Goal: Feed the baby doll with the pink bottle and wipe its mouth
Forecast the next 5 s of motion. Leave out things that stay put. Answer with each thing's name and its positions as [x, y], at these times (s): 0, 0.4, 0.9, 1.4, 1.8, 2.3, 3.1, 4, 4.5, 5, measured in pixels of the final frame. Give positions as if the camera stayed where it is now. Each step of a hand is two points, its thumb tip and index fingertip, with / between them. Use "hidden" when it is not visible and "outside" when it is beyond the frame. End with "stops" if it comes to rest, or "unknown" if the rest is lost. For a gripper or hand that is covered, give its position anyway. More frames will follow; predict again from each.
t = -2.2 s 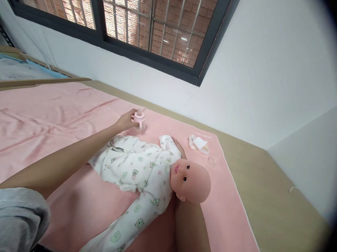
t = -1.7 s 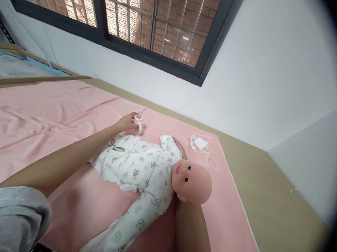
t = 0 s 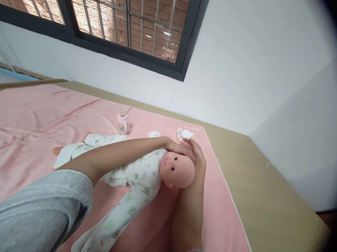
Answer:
white tissue: [187, 134] [187, 134] [187, 134] [198, 142] [182, 161] [169, 152] [164, 162] [169, 158] [172, 160] [173, 160]
left hand: [190, 158]/[187, 165] [190, 159]/[185, 168] [193, 139]/[188, 148] [185, 133]/[186, 130] [179, 162]/[187, 152] [170, 154]/[171, 152] [163, 162]/[160, 160] [167, 156]/[170, 159] [169, 157]/[173, 162] [169, 157]/[173, 161]
right hand: [192, 138]/[187, 140] [195, 141]/[191, 140] [192, 139]/[190, 140] [206, 139]/[204, 140] [186, 163]/[191, 154] [175, 143]/[177, 137] [187, 144]/[187, 144] [185, 142]/[186, 143] stops

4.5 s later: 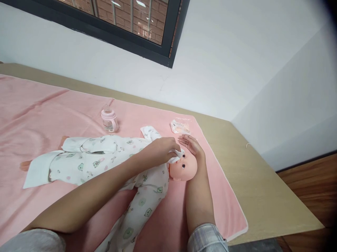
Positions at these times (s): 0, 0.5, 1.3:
white tissue: [177, 155] [177, 155] [165, 132]
left hand: [174, 153]/[178, 157] [173, 153]/[177, 156] [157, 131]/[165, 133]
right hand: [182, 134]/[182, 135] [182, 134]/[183, 135] [177, 141]/[172, 142]

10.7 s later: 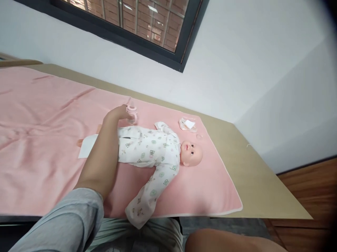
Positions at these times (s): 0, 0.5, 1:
left hand: [131, 120]/[131, 113] [131, 117]/[131, 106] [140, 117]/[131, 107]

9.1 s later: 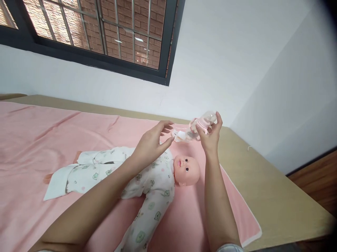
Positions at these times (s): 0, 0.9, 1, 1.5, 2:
pink baby bottle: [199, 127] [155, 127] [144, 123] [125, 134] [123, 136]
clear bottle cap: [210, 118] [194, 120] [199, 121] [198, 148] [198, 149]
left hand: [174, 138]/[174, 125] [152, 133]/[157, 120] [142, 131]/[147, 118] [124, 139]/[124, 128] [124, 140]/[122, 131]
right hand: [197, 126]/[217, 114] [189, 125]/[201, 114] [195, 126]/[207, 116] [197, 147]/[203, 141] [195, 146]/[202, 144]

